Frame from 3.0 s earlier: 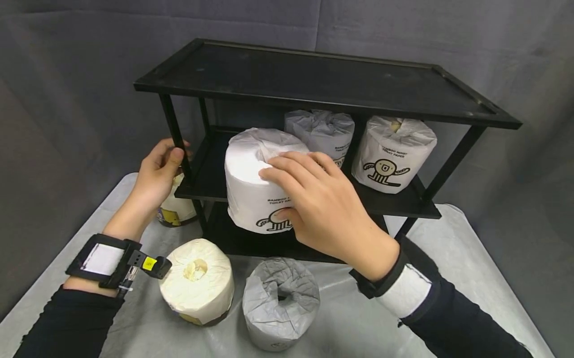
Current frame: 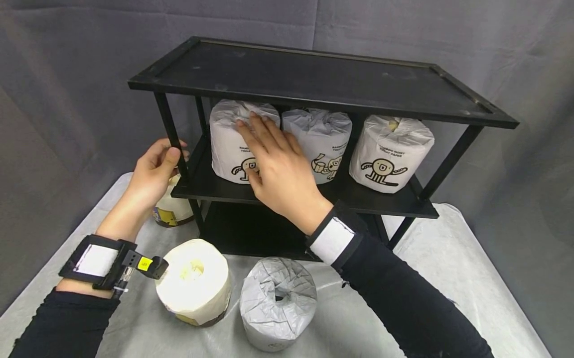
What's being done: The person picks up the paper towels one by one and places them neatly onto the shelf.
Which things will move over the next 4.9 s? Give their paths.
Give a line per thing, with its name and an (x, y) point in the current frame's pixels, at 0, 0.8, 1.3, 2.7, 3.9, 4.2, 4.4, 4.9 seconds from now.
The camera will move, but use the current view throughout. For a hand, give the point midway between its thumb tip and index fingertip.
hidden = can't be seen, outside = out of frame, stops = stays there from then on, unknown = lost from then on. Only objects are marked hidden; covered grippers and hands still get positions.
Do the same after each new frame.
left hand: (192, 150) (191, 150) (191, 150) (191, 151) (192, 151) (192, 151) (190, 149) (181, 164)
right hand: (250, 148) (263, 174) (286, 193) (433, 183) (406, 216) (404, 212) (402, 214) (400, 217)

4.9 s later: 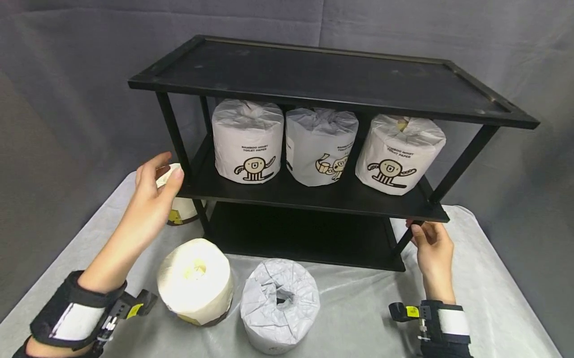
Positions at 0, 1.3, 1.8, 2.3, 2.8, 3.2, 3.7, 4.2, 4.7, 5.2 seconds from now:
gray wrapped paper roll: (280, 305) (282, 303) (287, 304) (312, 298) (345, 282) (349, 257) (344, 242) (351, 236) (355, 232) (361, 228)
left hand: (184, 164) (279, 319) (293, 316) (317, 320) (339, 281) (344, 258) (341, 238) (347, 228) (351, 225) (356, 221)

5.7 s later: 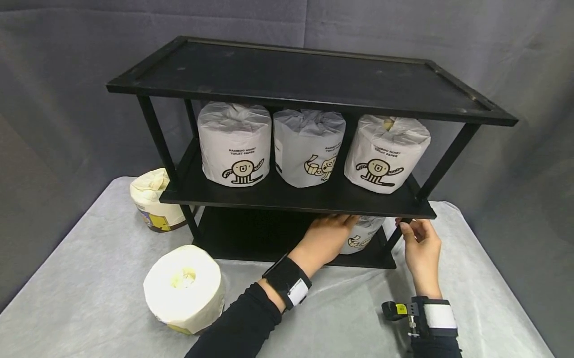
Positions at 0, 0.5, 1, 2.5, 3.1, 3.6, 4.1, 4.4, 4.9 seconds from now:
left hand: (350, 220) (349, 224) (351, 226) (339, 297) (303, 308) (276, 315) (212, 317) (192, 310) (198, 299)

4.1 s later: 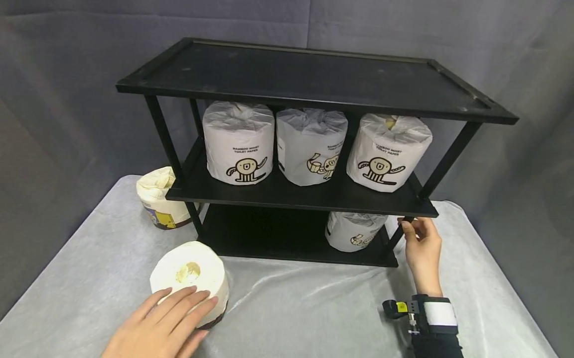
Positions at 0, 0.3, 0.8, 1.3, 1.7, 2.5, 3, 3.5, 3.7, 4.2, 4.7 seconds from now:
cream wrapped paper roll with colorful label: (189, 284) (189, 284) (190, 284) (192, 285) (204, 282) (250, 264) (279, 261) (296, 250) (299, 247) (301, 241) (301, 237)
left hand: (217, 311) (197, 304) (202, 294) (202, 291) (215, 290) (255, 273) (283, 267) (297, 255) (300, 252) (303, 243) (303, 237)

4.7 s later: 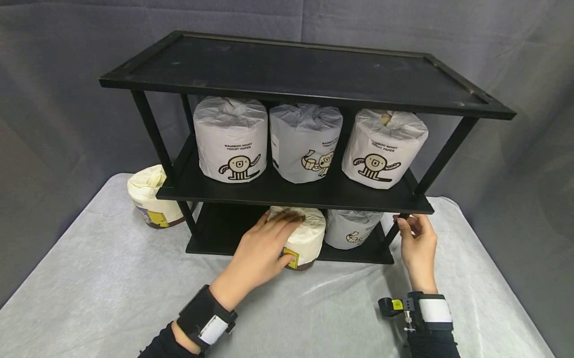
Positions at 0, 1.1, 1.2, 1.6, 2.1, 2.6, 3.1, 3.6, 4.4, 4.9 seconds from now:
cream wrapped paper roll with colorful label: (296, 236) (301, 222) (302, 221) stops
left hand: (298, 235) (304, 219) (304, 218) (305, 215) (308, 212) (312, 211) (314, 213) (308, 220) (285, 231) (246, 247)

